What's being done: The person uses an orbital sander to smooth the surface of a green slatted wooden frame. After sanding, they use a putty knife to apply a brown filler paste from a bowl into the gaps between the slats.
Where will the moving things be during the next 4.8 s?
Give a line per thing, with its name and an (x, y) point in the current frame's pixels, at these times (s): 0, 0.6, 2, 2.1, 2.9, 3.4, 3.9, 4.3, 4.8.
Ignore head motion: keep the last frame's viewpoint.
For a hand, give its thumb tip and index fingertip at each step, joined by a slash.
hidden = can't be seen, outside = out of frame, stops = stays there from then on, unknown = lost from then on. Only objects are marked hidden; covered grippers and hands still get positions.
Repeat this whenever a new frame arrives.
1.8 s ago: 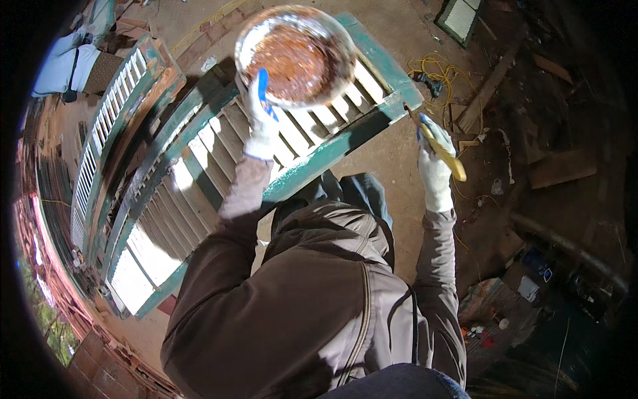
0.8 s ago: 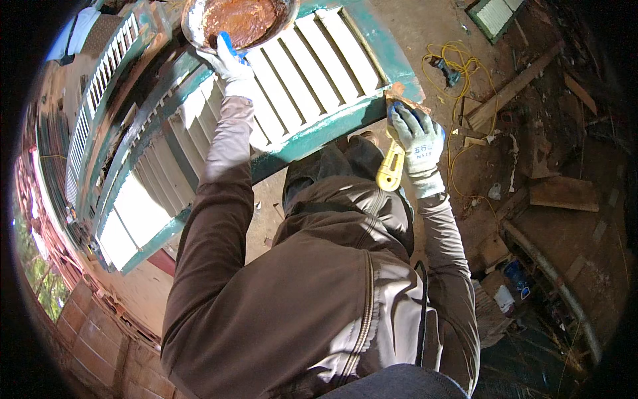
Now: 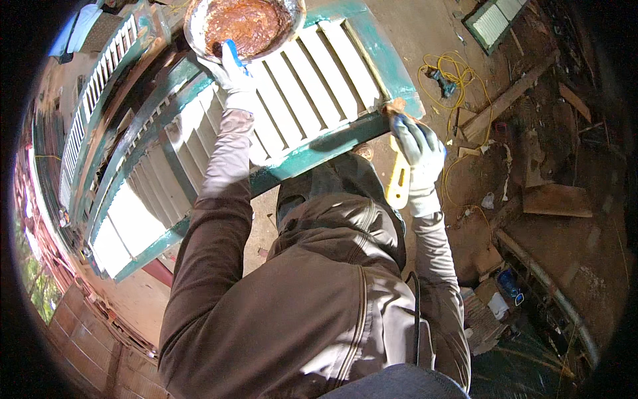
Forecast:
bowl of brown filler paste: (245, 23) (246, 18) (245, 20) (248, 18) (250, 20) (251, 22) (261, 13) (263, 9) (267, 42)
yellow-handled putty knife: (402, 158) (396, 163) (432, 131) (430, 122) (403, 53) (391, 42) (414, 47) (410, 35) (457, 91)
left hand: (225, 44)/(195, 52) (227, 44)/(195, 53) (226, 46)/(203, 49) (228, 43)/(206, 46) (238, 47)/(203, 51) (242, 48)/(205, 53) (264, 37)/(218, 37) (267, 29)/(221, 34) (255, 88)/(249, 72)
right hand: (398, 142)/(398, 123) (393, 150)/(389, 132) (424, 120)/(421, 101) (422, 116)/(419, 97) (400, 49)/(389, 32) (377, 38)/(369, 29) (395, 27)/(391, 20) (392, 28)/(387, 22) (400, 75)/(404, 44)

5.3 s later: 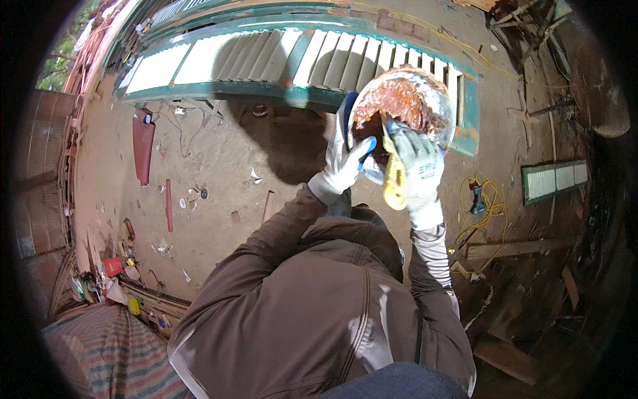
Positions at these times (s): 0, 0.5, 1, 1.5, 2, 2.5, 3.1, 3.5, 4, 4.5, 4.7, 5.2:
bowl of brown filler paste: (401, 115) (366, 172) (307, 146) (244, 93) (232, 63) (233, 63) (233, 63) (234, 64) (240, 62) (243, 62) stops
yellow-handled putty knife: (392, 162) (344, 211) (410, 199) (428, 204) (412, 162) (413, 147) (447, 159) (368, 136) (490, 167) (434, 149) (389, 136) (298, 126)
left hand: (374, 139)/(352, 94) (330, 172)/(336, 151) (267, 148)/(274, 135) (211, 114)/(213, 100) (223, 89)/(210, 80) (232, 92)/(215, 79) (233, 91)/(211, 80) (235, 91)/(213, 81) (236, 92)/(213, 81) (232, 91)/(219, 79) (222, 86)/(223, 76) (215, 85)/(222, 76)
right hand: (395, 148)/(396, 123) (343, 201)/(340, 185) (391, 185)/(399, 176) (422, 193)/(434, 188) (419, 152)/(425, 139) (415, 141)/(424, 132) (449, 153)/(454, 142) (379, 136)/(387, 121) (483, 158)/(486, 157) (433, 147)/(437, 136) (391, 136)/(395, 124) (309, 125)/(314, 111)

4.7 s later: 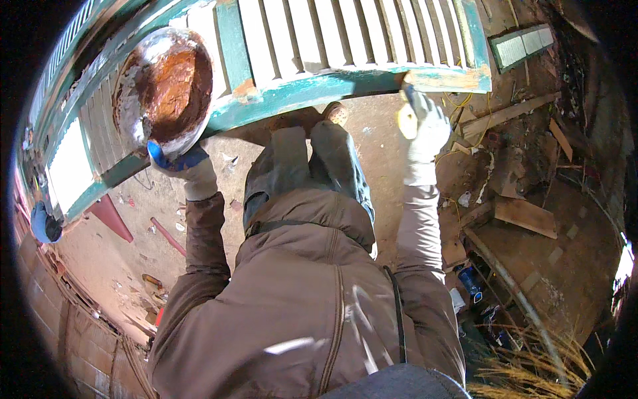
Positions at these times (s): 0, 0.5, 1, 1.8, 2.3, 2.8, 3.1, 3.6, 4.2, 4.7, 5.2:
bowl of brown filler paste: (163, 94) (166, 94) (162, 117) (165, 110) (167, 93) (163, 101) (173, 136) (234, 185) (195, 210) (142, 224) (113, 223)
yellow-handled putty knife: (407, 106) (300, 140) (338, 114) (308, 101) (344, 115) (349, 89) (391, 59) (243, 170) (199, 248) (150, 246) (113, 247)
left hand: (164, 149)/(151, 128) (152, 151)/(148, 129) (169, 158)/(155, 152) (170, 156)/(159, 145) (171, 143)/(160, 128) (168, 144)/(157, 135) (186, 175)/(180, 161) (263, 221)/(257, 212) (219, 245)/(215, 239) (158, 257)/(156, 249) (124, 259)/(122, 249)
right hand: (409, 104)/(408, 88) (311, 132)/(309, 111) (336, 99)/(322, 85) (308, 97)/(299, 81) (324, 115)/(319, 105) (333, 98)/(328, 86) (362, 67)/(355, 56) (245, 189)/(223, 183) (199, 245)/(185, 240) (144, 243)/(140, 243) (110, 243)/(105, 241)

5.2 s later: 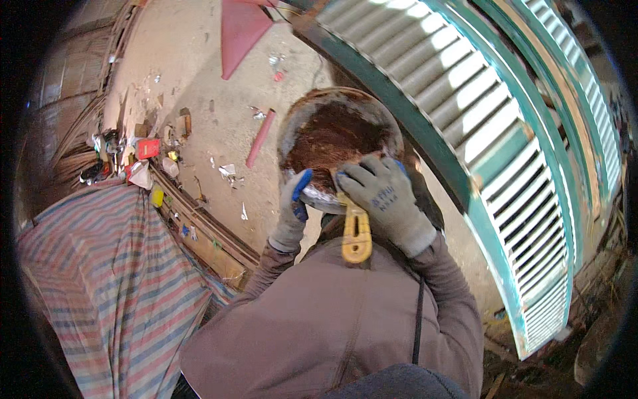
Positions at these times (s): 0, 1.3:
bowl of brown filler paste: (339, 148) (284, 70)
yellow-handled putty knife: (353, 211) (300, 89)
left hand: (295, 189)/(302, 172) (262, 86)/(257, 67)
right hand: (350, 196)/(344, 179) (289, 91)/(284, 73)

